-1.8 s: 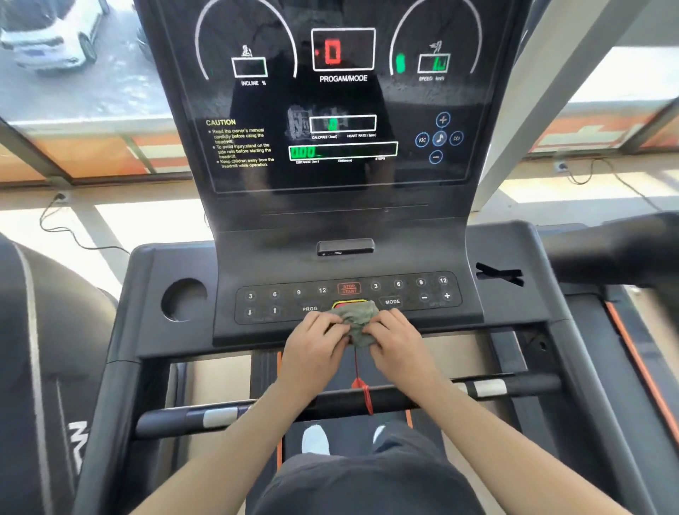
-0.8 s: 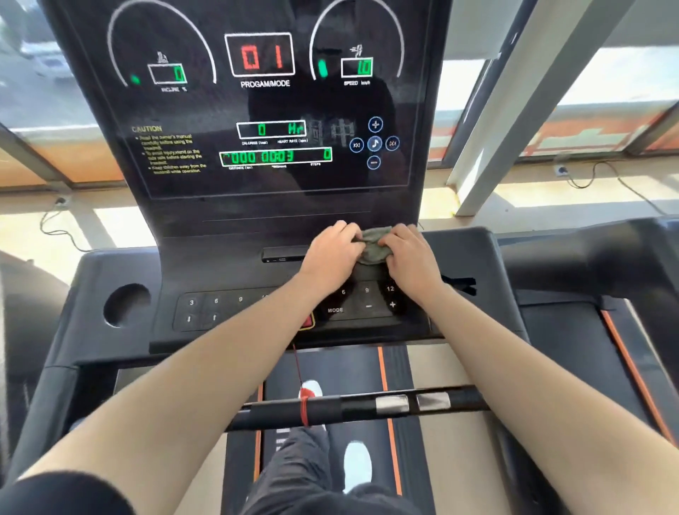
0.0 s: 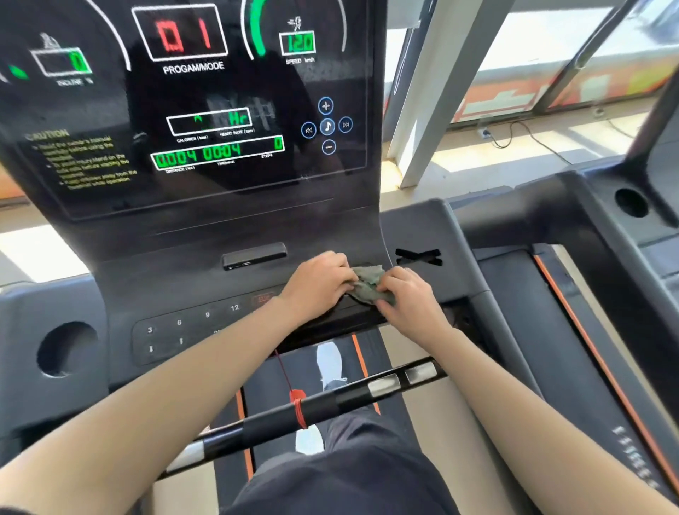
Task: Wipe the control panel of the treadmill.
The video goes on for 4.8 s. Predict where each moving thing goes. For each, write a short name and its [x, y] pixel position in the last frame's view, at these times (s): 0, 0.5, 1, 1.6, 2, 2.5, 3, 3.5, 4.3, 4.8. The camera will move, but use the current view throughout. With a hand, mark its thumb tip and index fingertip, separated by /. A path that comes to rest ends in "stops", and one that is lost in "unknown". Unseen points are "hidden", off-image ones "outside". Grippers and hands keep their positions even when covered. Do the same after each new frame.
green cleaning cloth: [367, 285] [354, 289] [314, 262] [335, 279] [253, 291] [159, 330] [246, 335] [285, 315] [350, 274] [346, 330]
left hand: [350, 284]/[351, 284] [345, 300]/[344, 291] [301, 277]/[304, 266] [319, 291]/[321, 285] [233, 307]/[237, 295] [135, 353]/[140, 339] [227, 350]/[229, 339] [264, 321]/[272, 317] [334, 277]/[338, 272] [330, 343]/[336, 337]
right hand: [383, 306]/[382, 297] [375, 295]/[358, 284] [332, 266]/[317, 257] [355, 288]/[339, 278] [287, 302]/[273, 295] [195, 330]/[177, 330] [262, 336]/[256, 330] [300, 321]/[295, 317] [373, 272]/[358, 265] [360, 340]/[353, 325]

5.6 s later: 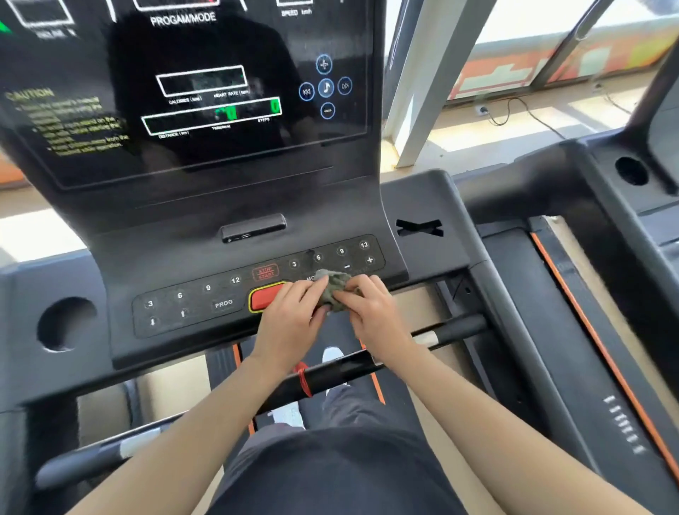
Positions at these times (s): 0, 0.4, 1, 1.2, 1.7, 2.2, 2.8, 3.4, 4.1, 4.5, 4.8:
green cleaning cloth: [334, 289] [355, 281] [335, 289] [308, 298] [344, 286] [249, 317] [132, 349] [123, 290] [131, 359] [198, 396] [243, 404]
left hand: [322, 305]/[321, 282] [346, 290]/[347, 286] [326, 298]/[324, 304] [301, 309]/[299, 312] [336, 299]/[337, 295] [239, 329]/[239, 325] [121, 365]/[121, 359] [114, 300]/[107, 298] [121, 368]/[116, 367] [174, 373]/[173, 396] [232, 357]/[242, 374]
right hand: [355, 300]/[337, 293] [380, 291]/[362, 286] [353, 301]/[342, 294] [328, 302]/[317, 303] [365, 292]/[352, 287] [276, 317]/[260, 316] [166, 349]/[146, 346] [150, 279]/[136, 281] [161, 346]/[150, 353] [219, 374]/[208, 375] [254, 401]/[258, 369]

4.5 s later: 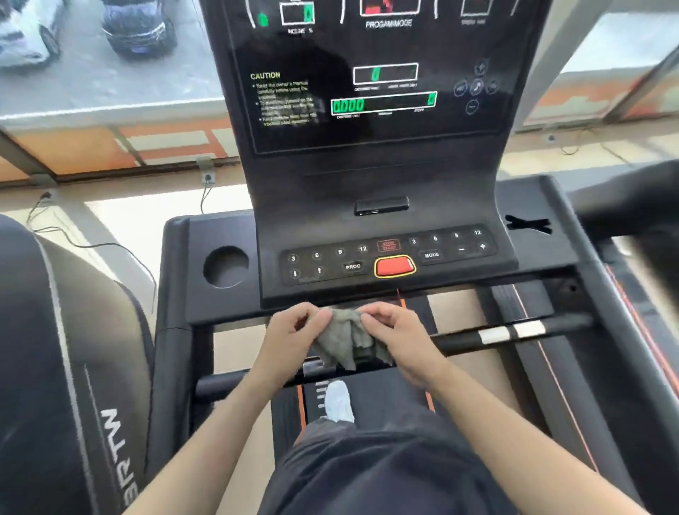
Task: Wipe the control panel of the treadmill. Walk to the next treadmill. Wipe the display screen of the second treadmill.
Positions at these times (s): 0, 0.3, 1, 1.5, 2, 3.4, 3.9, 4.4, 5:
green cleaning cloth: [345, 336] [388, 346] outside outside outside outside outside outside outside
left hand: [327, 313]/[325, 331] [380, 304]/[385, 322] outside outside outside outside outside outside outside
right hand: [362, 321]/[353, 319] [399, 344]/[401, 318] outside outside outside outside outside outside outside

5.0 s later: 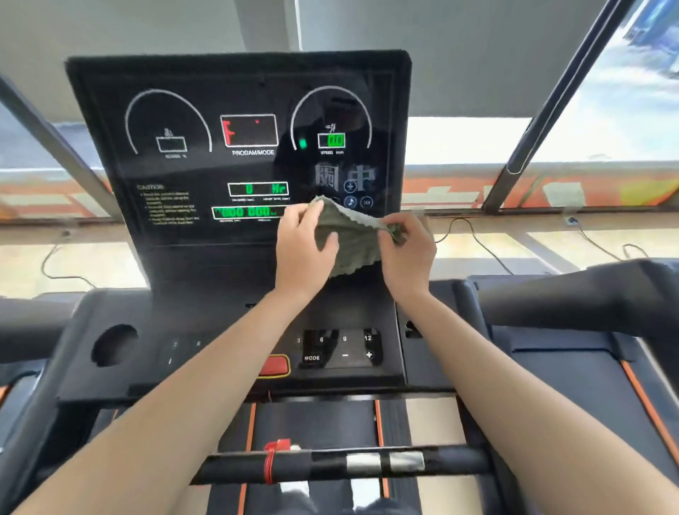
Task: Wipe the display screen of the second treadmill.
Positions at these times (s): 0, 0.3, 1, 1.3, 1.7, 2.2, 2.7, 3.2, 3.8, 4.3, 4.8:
green cleaning cloth: [352, 236] [352, 207] [338, 74] [311, 125] [265, 204] [184, 89] [151, 82] [116, 90] [221, 94] [344, 93] [362, 179]
left hand: [330, 235]/[319, 204] [335, 217]/[315, 176] [315, 94]/[279, 31] [283, 147]/[244, 96] [240, 224]/[205, 186] [158, 110]/[111, 80] [133, 82]/[124, 51] [95, 95]/[73, 51] [210, 122]/[199, 69] [326, 134]/[334, 76] [352, 214]/[361, 170]
right hand: [386, 233]/[384, 223] [356, 230]/[362, 188] [337, 99]/[352, 42] [305, 159]/[309, 105] [274, 228]/[260, 185] [197, 119]/[170, 58] [171, 82]/[157, 38] [124, 108]/[93, 44] [223, 140]/[228, 72] [333, 144]/[363, 80] [368, 223]/[387, 175]

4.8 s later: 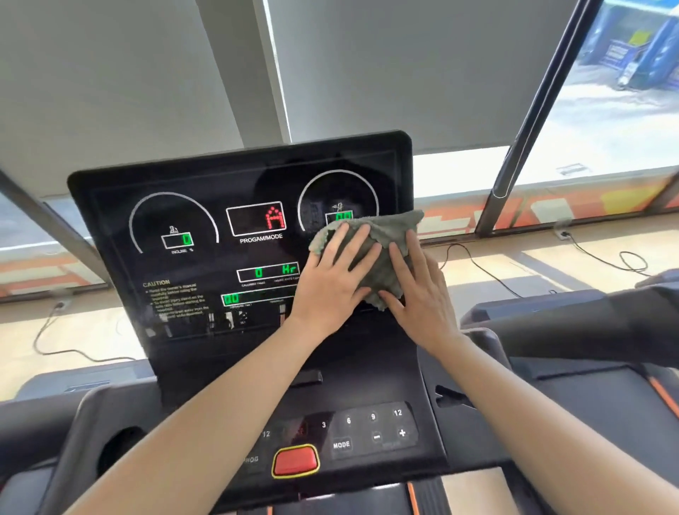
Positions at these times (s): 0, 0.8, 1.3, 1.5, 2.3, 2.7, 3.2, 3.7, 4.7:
green cleaning cloth: [373, 250] [284, 246] [228, 213] [234, 271] [177, 226] [157, 226] [188, 325] [244, 357] [309, 346]
left hand: [367, 285]/[371, 241] [285, 289]/[272, 241] [237, 256]/[212, 204] [237, 308]/[218, 262] [188, 265]/[158, 218] [166, 270]/[127, 224] [188, 366]/[166, 336] [226, 364]/[228, 351] [274, 339]/[282, 340]
right hand: [384, 292]/[399, 244] [296, 279]/[303, 230] [237, 254]/[236, 198] [244, 308]/[241, 257] [190, 269]/[184, 211] [164, 275]/[158, 215] [216, 356]/[181, 326] [270, 372]/[269, 345] [334, 345]/[332, 331]

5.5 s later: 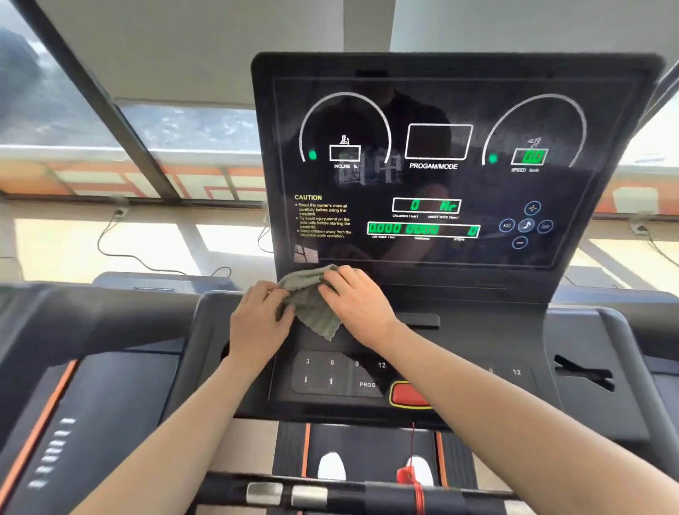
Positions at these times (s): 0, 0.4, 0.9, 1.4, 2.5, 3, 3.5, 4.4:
green cleaning cloth: [312, 297] [354, 312] [432, 311] [527, 307] [439, 286] [428, 208] [431, 113] [315, 264]
left hand: [285, 305]/[282, 296] [335, 313]/[327, 303] [401, 312]/[404, 304] [473, 320]/[501, 301] [422, 283]/[411, 284] [396, 206]/[391, 209] [400, 98]/[393, 97] [290, 294]/[286, 291]
right hand: [336, 292]/[328, 285] [391, 311]/[380, 300] [465, 318]/[465, 296] [558, 309]/[559, 288] [457, 279]/[454, 274] [454, 191]/[452, 177] [450, 110]/[447, 78] [333, 275]/[321, 264]

